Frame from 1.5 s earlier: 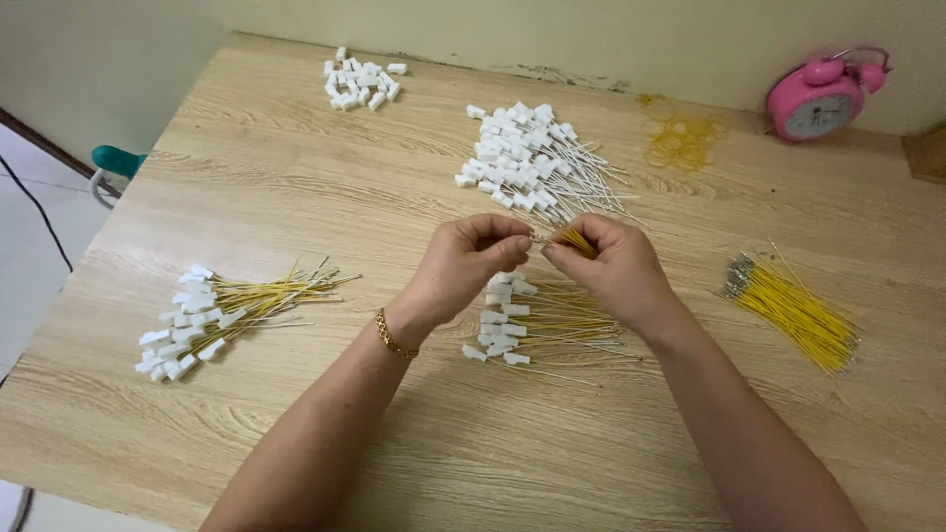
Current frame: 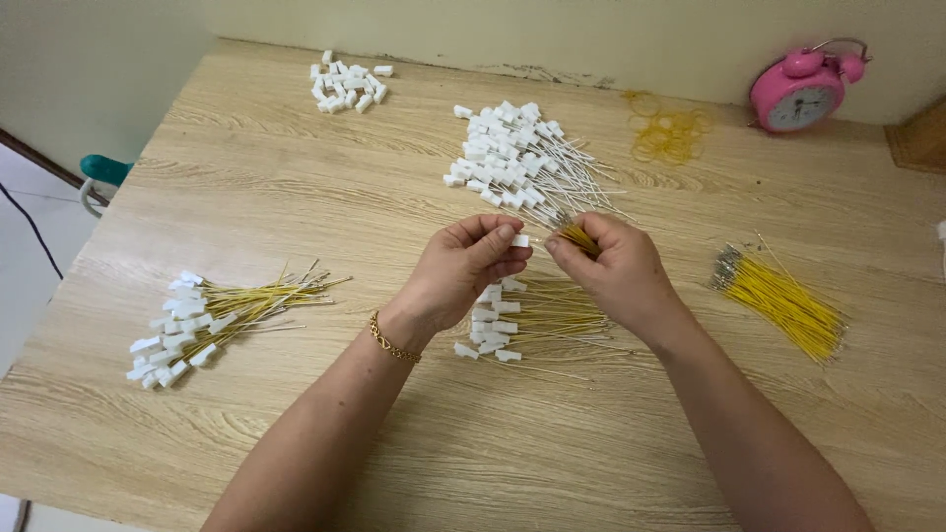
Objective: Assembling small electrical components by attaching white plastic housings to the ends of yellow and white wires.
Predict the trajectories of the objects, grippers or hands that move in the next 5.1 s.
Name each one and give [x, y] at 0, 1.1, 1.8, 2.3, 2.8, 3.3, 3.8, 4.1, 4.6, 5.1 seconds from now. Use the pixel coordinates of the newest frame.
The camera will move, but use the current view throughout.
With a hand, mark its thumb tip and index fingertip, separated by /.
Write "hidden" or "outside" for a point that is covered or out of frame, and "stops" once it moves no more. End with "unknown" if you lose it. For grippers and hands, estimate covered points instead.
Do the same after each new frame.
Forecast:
small bunch of yellow wires: [578, 236] [556, 244] [588, 210] [579, 232] [577, 238] [581, 233] [560, 240] [615, 202] [596, 217] [576, 226]
white housing with wire: [520, 239] [530, 254] [521, 259] [521, 259] hidden hidden hidden hidden hidden hidden
white housing with wire: hidden hidden [496, 207] [511, 227] [522, 239] [522, 237] [528, 247] [518, 264] hidden hidden
white housing with wire: hidden hidden hidden hidden hidden hidden hidden hidden [508, 206] [520, 235]
left hand: [504, 228]/[518, 228] [515, 250]/[520, 242] [491, 210]/[490, 198] [507, 235]/[511, 223] [505, 240]/[517, 229] [508, 235]/[521, 225] [516, 245]/[525, 236] [511, 258]/[519, 251] [510, 213]/[513, 203] [509, 240]/[521, 231]
right hand: [550, 244]/[560, 251] [541, 254]/[548, 260] [579, 221]/[569, 210] [547, 242]/[545, 238] [549, 247]/[552, 237] [553, 245]/[560, 248] [541, 249]/[550, 253] [599, 205]/[587, 211] [572, 228]/[571, 229] [554, 241]/[560, 243]

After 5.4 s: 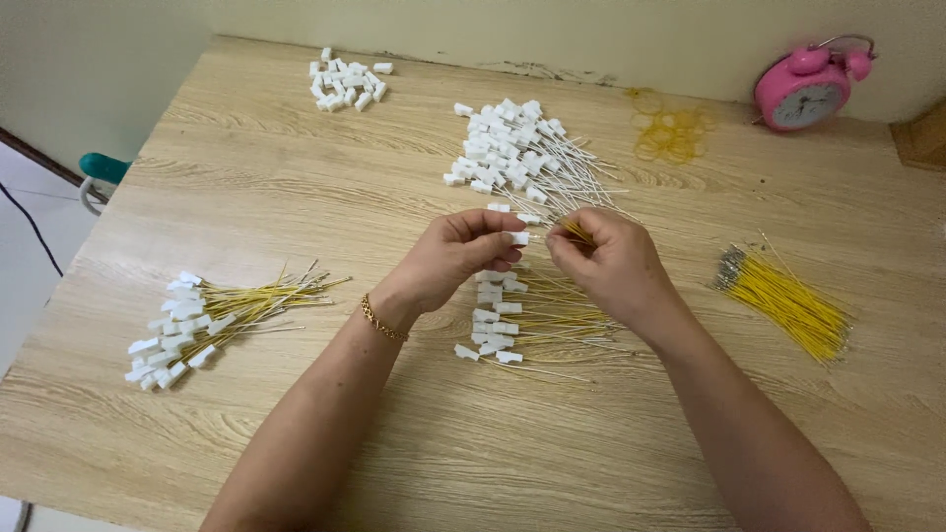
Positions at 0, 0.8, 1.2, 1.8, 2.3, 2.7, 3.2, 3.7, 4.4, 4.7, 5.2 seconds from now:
small bunch of yellow wires: [576, 232] [567, 235] [561, 237] [554, 242] [554, 250] [638, 175] [597, 213] [587, 225] [576, 236] [573, 230] [565, 237]
white housing with wire: [519, 238] [525, 242] [522, 241] [524, 245] [526, 255] [516, 258] [516, 258] [516, 258] hidden hidden hidden
white housing with wire: [498, 207] [498, 207] [498, 207] [498, 207] [498, 207] [498, 207] [499, 193] [498, 208] [521, 236] [525, 238] [535, 238]
left hand: [508, 237]/[522, 228] [514, 242]/[529, 229] [510, 240]/[522, 229] [512, 241]/[525, 232] [513, 256]/[524, 247] [519, 244]/[517, 243] [501, 206]/[501, 187] [497, 218]/[500, 199] [509, 238]/[521, 224] [514, 243]/[526, 228] [521, 239]/[529, 227]
right hand: [553, 243]/[556, 248] [550, 245]/[557, 250] [545, 248]/[554, 250] [546, 255]/[552, 248] [537, 258]/[546, 258] [626, 182]/[618, 178] [577, 220]/[575, 220] [558, 234]/[562, 230] [554, 247]/[564, 240] [550, 242]/[551, 233] [554, 244]/[561, 238]

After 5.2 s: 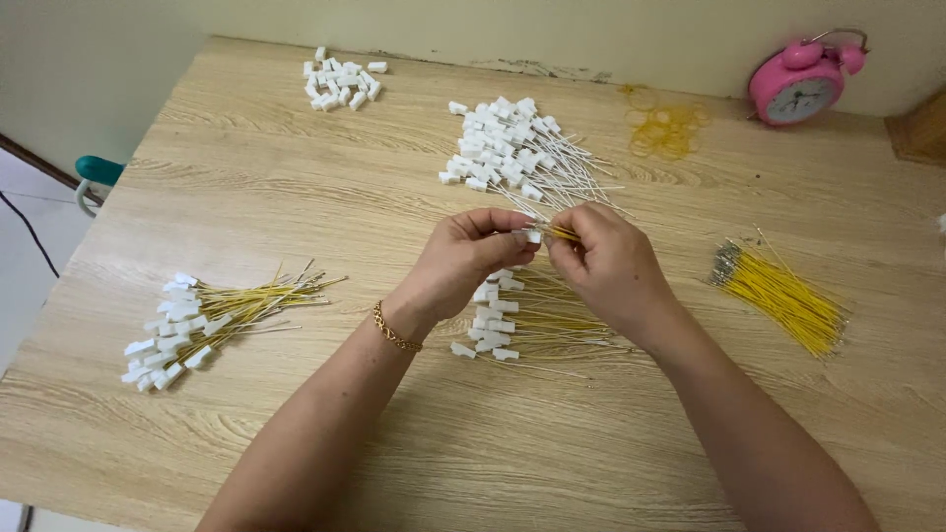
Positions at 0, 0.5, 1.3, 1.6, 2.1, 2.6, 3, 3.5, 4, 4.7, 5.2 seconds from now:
small bunch of yellow wires: [562, 233] [556, 241] [571, 228] [570, 236] [574, 226] [576, 228] [573, 226] [557, 235] [566, 245] [588, 215] [575, 221]
white housing with wire: [532, 235] [518, 258] hidden hidden hidden hidden hidden hidden hidden hidden hidden
white housing with wire: hidden hidden [527, 226] [529, 231] [529, 231] [532, 234] [530, 234] [531, 243] [515, 258] [515, 258] hidden
white housing with wire: hidden hidden [482, 191] [482, 191] [482, 191] [482, 191] [482, 191] [482, 191] [488, 188] [512, 202] [528, 229]
left hand: [518, 236]/[526, 224] [517, 232]/[525, 221] [526, 235]/[531, 226] [529, 236]/[531, 235] [532, 232]/[536, 231] [517, 226]/[533, 222] [516, 227]/[526, 226] [518, 236]/[525, 237] [484, 194]/[484, 182] [517, 212]/[520, 200] [527, 233]/[533, 228]
right hand: [551, 241]/[558, 235] [543, 255]/[566, 274] [555, 234]/[560, 239] [549, 242]/[552, 241] [556, 234]/[556, 241] [554, 238]/[560, 234] [556, 238]/[558, 243] [543, 245]/[556, 250] [554, 248]/[546, 249] [563, 222]/[565, 222] [554, 228]/[553, 233]

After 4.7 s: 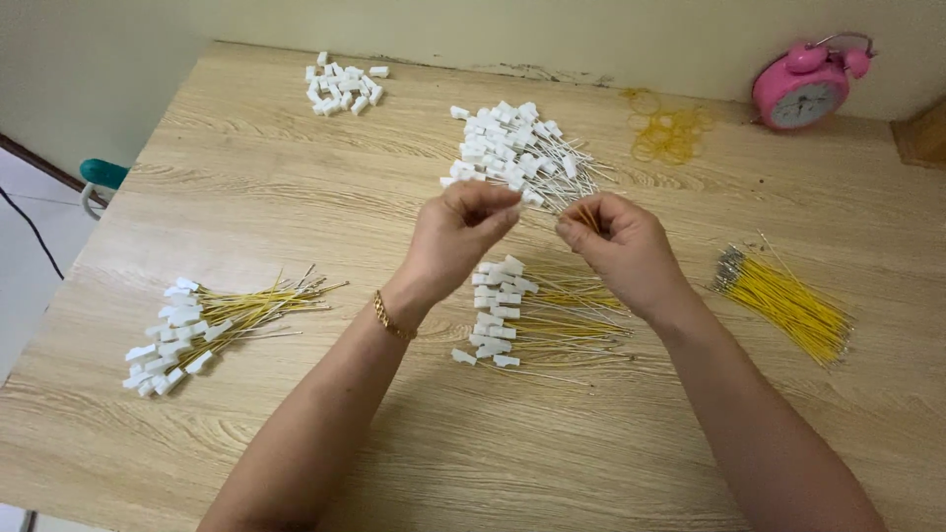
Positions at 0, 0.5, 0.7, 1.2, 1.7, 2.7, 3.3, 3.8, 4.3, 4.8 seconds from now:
small bunch of yellow wires: [587, 219] [574, 224] [576, 232] [588, 233] [578, 232] [559, 240] [623, 189] [596, 218] [592, 240] [590, 233]
white housing with wire: [511, 205] [527, 232] [529, 233] [519, 233] [525, 238] [528, 248] hidden hidden hidden hidden
white housing with wire: hidden hidden hidden hidden hidden hidden [562, 149] [529, 211] [525, 232] [527, 235]
left hand: [516, 216]/[520, 204] [526, 236]/[533, 232] [524, 236]/[531, 228] [519, 239]/[522, 217] [524, 245]/[527, 224] [535, 212]/[541, 181] [557, 159]/[562, 146] [523, 218]/[534, 203] [507, 230]/[520, 215] [509, 232]/[519, 222]
right hand: [562, 226]/[564, 226] [553, 231]/[552, 236] [550, 242]/[548, 241] [555, 242]/[561, 243] [555, 243]/[557, 246] [546, 249]/[556, 262] [608, 197]/[607, 201] [568, 225]/[568, 220] [561, 247]/[567, 245] [561, 243]/[565, 243]

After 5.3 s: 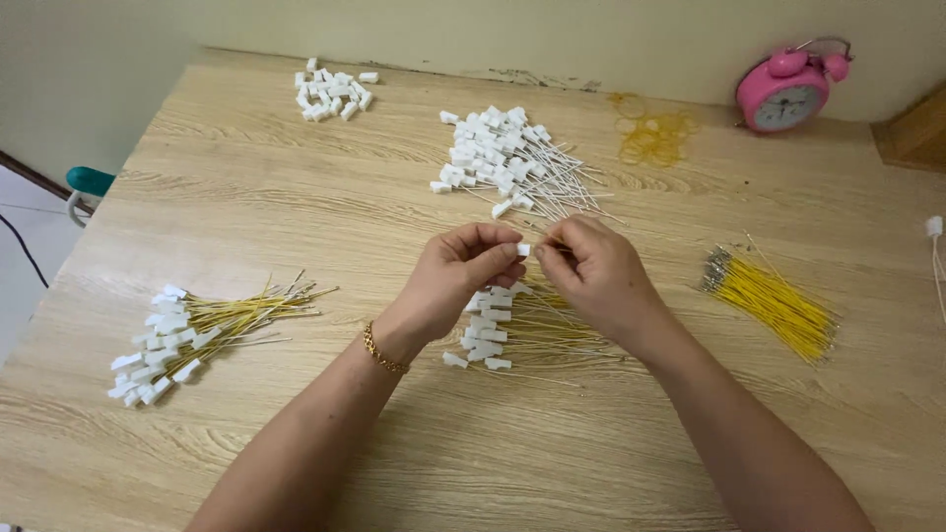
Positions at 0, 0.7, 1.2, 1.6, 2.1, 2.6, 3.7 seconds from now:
small bunch of yellow wires: [559, 247] [574, 221] [564, 246] [570, 239] [584, 242] [577, 238] hidden
white housing with wire: hidden [498, 204] [522, 235] [527, 242] [522, 240] [524, 241] [515, 264]
left hand: [507, 249]/[517, 243] [504, 214]/[493, 205] [523, 238]/[528, 227] [524, 242]/[532, 238] [509, 239]/[521, 223] [515, 241]/[523, 228] [461, 182]/[458, 156]
right hand: [538, 252]/[549, 252] [562, 225]/[561, 226] [546, 249]/[548, 249] [553, 244]/[548, 246] [556, 246]/[556, 244] [561, 244]/[554, 247] [555, 240]/[547, 244]

